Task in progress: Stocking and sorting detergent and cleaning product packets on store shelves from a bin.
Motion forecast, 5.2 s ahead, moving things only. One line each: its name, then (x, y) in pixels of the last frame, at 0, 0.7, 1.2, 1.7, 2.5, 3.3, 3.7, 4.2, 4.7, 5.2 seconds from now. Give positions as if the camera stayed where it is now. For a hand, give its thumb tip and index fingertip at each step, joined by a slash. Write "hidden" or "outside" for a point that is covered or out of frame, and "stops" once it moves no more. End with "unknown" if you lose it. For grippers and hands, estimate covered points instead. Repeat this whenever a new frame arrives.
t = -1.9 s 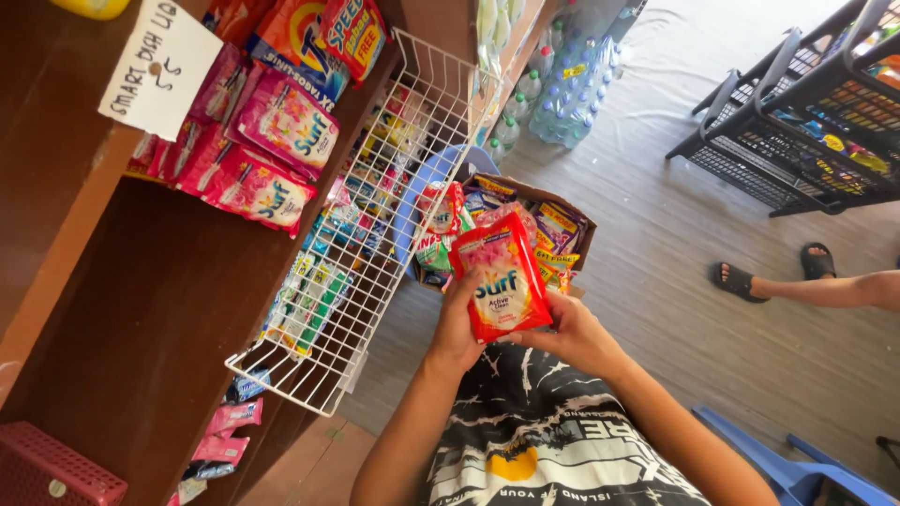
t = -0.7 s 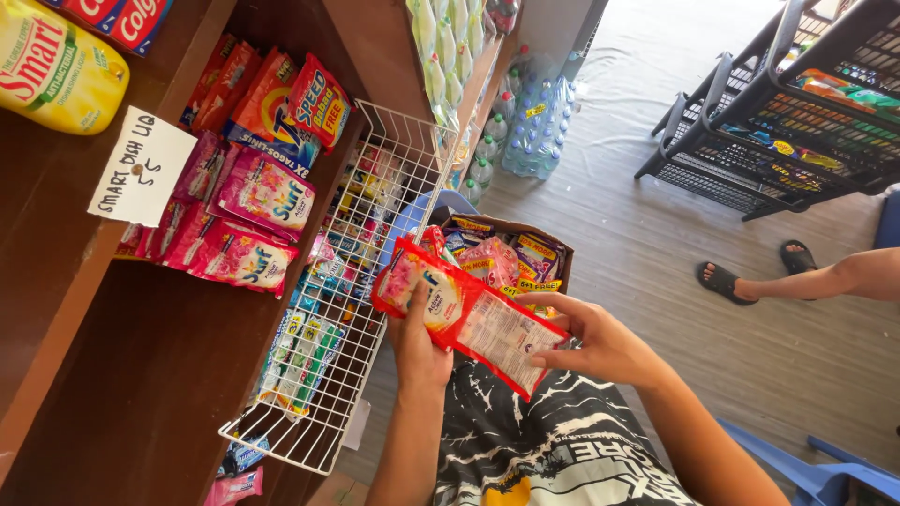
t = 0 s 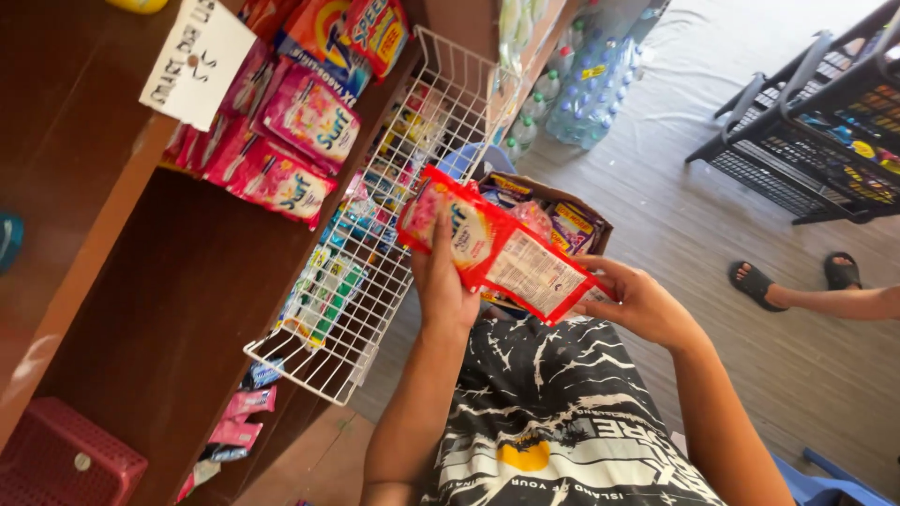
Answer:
red Surf detergent sachet strip: (485, 247) (470, 245) (562, 262) (562, 266) (515, 243) (542, 284) (557, 279) (532, 286) (472, 269) (458, 272)
left hand: (441, 217)/(441, 196) (438, 213)/(416, 201) (546, 269)/(544, 233) (559, 279)/(547, 230) (477, 213)/(477, 191) (541, 287)/(544, 256) (549, 314)/(540, 269) (525, 308)/(516, 262) (454, 263)/(442, 243) (411, 289)/(456, 236)
right hand: (581, 307)/(573, 263) (567, 305)/(556, 297) (587, 231)/(563, 223) (622, 220)/(590, 219) (640, 328)/(635, 314) (572, 260)/(562, 247) (564, 274)/(549, 248) (535, 292)/(518, 275) (495, 301)/(496, 236) (454, 343)/(476, 233)

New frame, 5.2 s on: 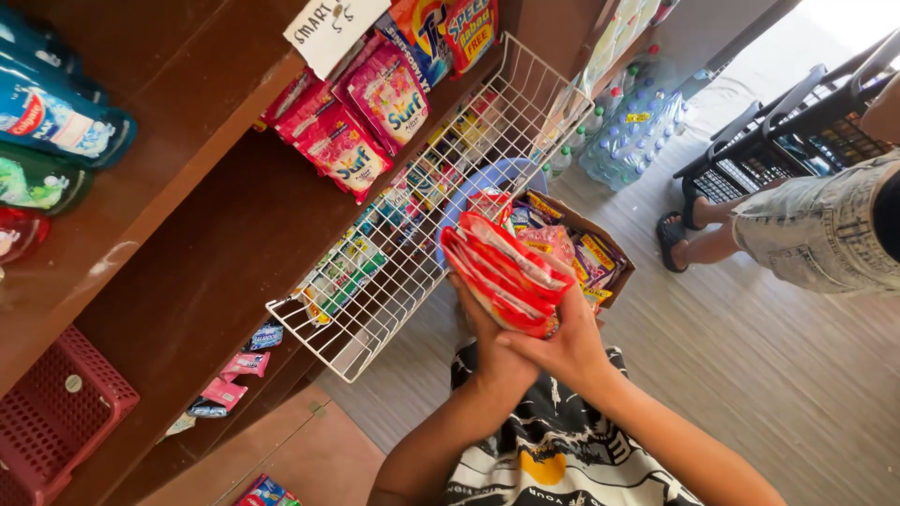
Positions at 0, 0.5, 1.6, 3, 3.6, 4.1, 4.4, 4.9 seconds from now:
red Surf detergent sachet strip: (506, 274) (496, 251) (504, 268) hidden (286, 156) (250, 127) stops
left hand: (450, 280)/(504, 239) (466, 278)/(493, 242) (428, 284)/(484, 238) (266, 130)/(252, 125) (246, 145)/(234, 139) (286, 202)/(280, 186) (532, 256)/(530, 257) (502, 205)/(472, 195)
right hand: (496, 342)/(541, 240) (506, 296)/(529, 243) (508, 296)/(521, 254) (518, 303)/(518, 280) (537, 280)/(534, 263) (605, 282)/(603, 296) (615, 280)/(612, 278) (633, 335)/(629, 323)

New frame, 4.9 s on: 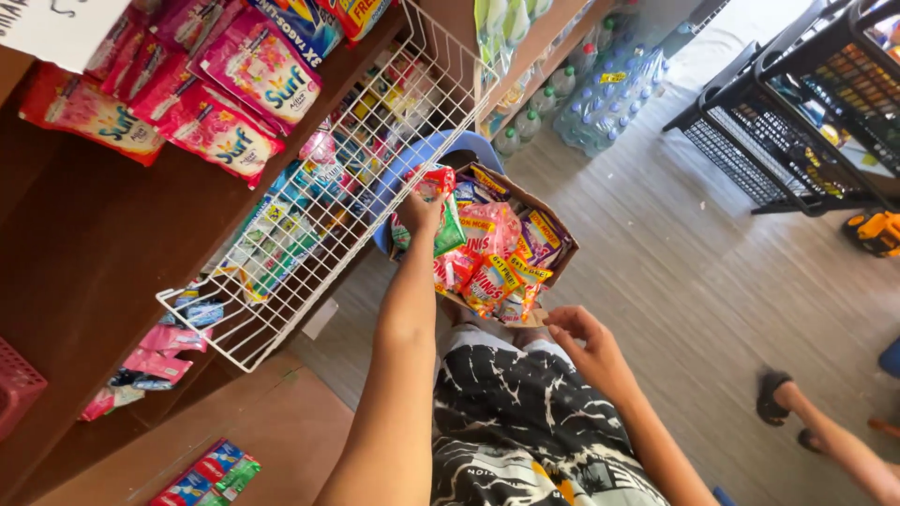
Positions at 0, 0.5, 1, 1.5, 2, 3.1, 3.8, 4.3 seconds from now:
red Surf detergent sachet strip: (432, 186) (471, 211) (499, 257) (472, 265) (486, 306) (506, 332) (514, 325) (502, 314)
left hand: (447, 191)/(416, 182) (487, 226)/(474, 218) (517, 292)/(501, 284) (484, 303)/(468, 299) (492, 329)/(472, 313) (504, 345)/(475, 318) (512, 335)/(510, 315) (506, 313)/(501, 300)
right hand: (553, 331)/(551, 318) (582, 309)/(576, 303) (526, 253)/(520, 242) (487, 265)/(483, 251) (494, 308)/(482, 293) (521, 320)/(506, 301) (523, 304)/(515, 299) (506, 299)/(500, 293)

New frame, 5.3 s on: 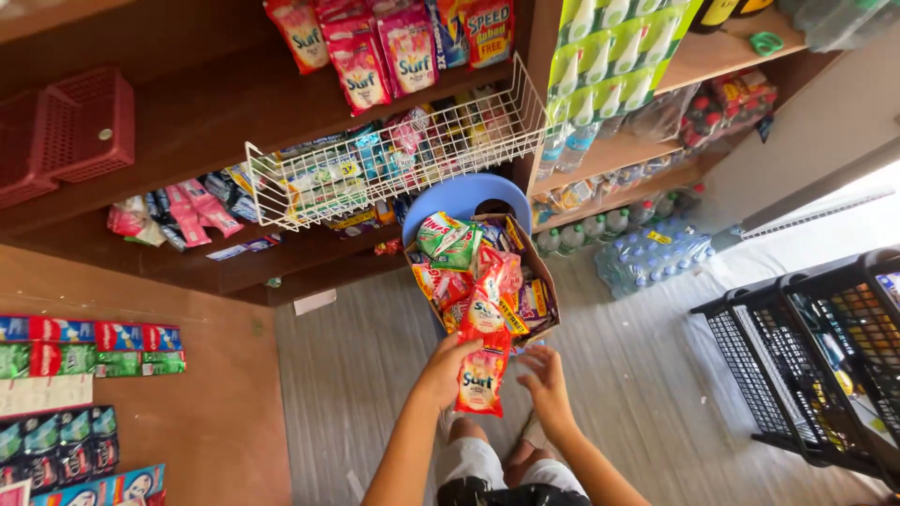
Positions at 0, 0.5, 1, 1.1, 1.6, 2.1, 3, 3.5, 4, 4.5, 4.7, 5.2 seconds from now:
red Surf detergent sachet strip: (484, 344) (498, 365) (472, 324) (464, 298) (474, 280) (501, 266) (486, 301) (484, 329) (483, 284) (483, 296) (486, 300) (478, 302)
left hand: (479, 336)/(487, 326) (490, 354)/(501, 339) (448, 318)/(464, 303) (426, 306)/(442, 293) (425, 308)/(434, 313) (479, 311)/(488, 312) (475, 261)/(492, 266) (457, 294)/(474, 300) (462, 293)/(467, 263) (478, 306)/(479, 300) (476, 296)/(478, 291) (454, 263)/(460, 265)
right hand: (525, 379)/(533, 344) (508, 329)/(482, 331) (527, 291)/(508, 284) (542, 263)/(535, 254) (539, 248)/(541, 234) (528, 241)/(528, 227) (492, 327)/(485, 321) (498, 331)/(489, 336) (492, 316)/(491, 315) (486, 298)/(503, 292) (495, 309)/(493, 295) (485, 337)/(490, 319)

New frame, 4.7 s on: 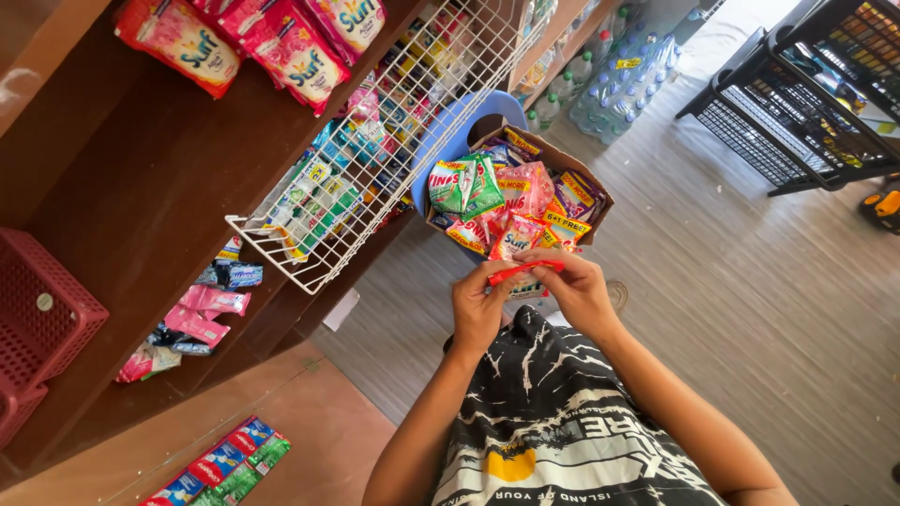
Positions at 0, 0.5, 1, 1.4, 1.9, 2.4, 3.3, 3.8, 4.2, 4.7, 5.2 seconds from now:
red Surf detergent sachet strip: (525, 270) (514, 272) (484, 255) (508, 269) (466, 250) (486, 272) (498, 280) (495, 279) (485, 275) (475, 279) (465, 309)
left hand: (517, 275)/(515, 266) (487, 261)/(492, 257) (445, 254)/(459, 246) (493, 264)/(510, 257) (473, 251)/(469, 236) (451, 251)/(454, 236) (478, 275)/(485, 264) (448, 272)/(486, 263) (460, 264)/(453, 239) (423, 275)/(432, 247) (436, 296)/(445, 286)
right hand: (536, 272)/(525, 258) (526, 291)/(520, 270) (504, 283)/(507, 254) (499, 277)/(513, 234) (504, 309)/(498, 279) (529, 312)/(524, 258) (520, 284)/(510, 292) (513, 312)/(506, 300) (511, 318)/(504, 279) (496, 309)/(492, 266) (489, 340)/(490, 301)

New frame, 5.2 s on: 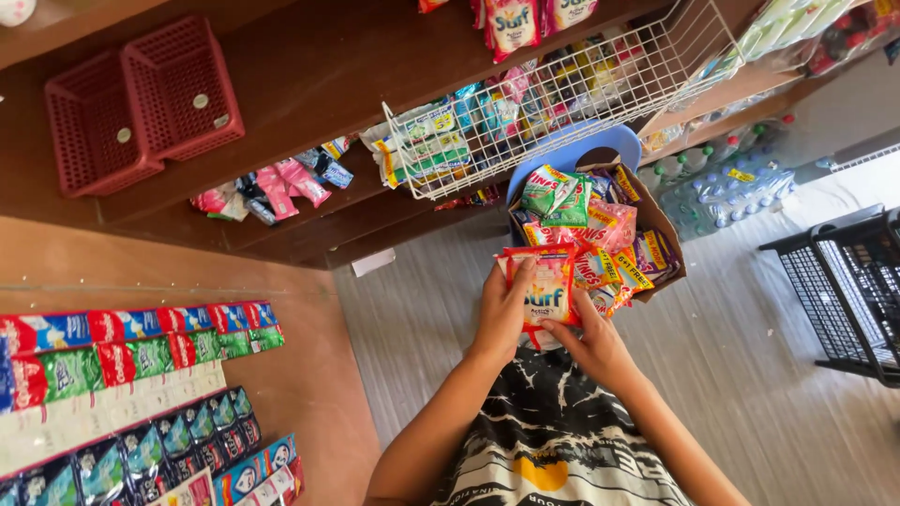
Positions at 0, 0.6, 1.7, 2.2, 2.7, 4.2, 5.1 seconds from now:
red Surf detergent sachet strip: (541, 288) (472, 301) (418, 281) (414, 263) (450, 288) (455, 272) (433, 273)
left hand: (527, 262)/(536, 260) (435, 272)/(450, 266) (391, 244)/(409, 242) (381, 232)/(379, 221) (431, 295)/(440, 286) (442, 275)/(438, 236) (394, 243)/(436, 246)
right hand: (546, 326)/(562, 295) (511, 373)/(506, 357) (425, 302)/(436, 254) (447, 299)/(449, 300) (456, 300)/(468, 274) (456, 298)/(467, 273) (432, 274)/(442, 263)

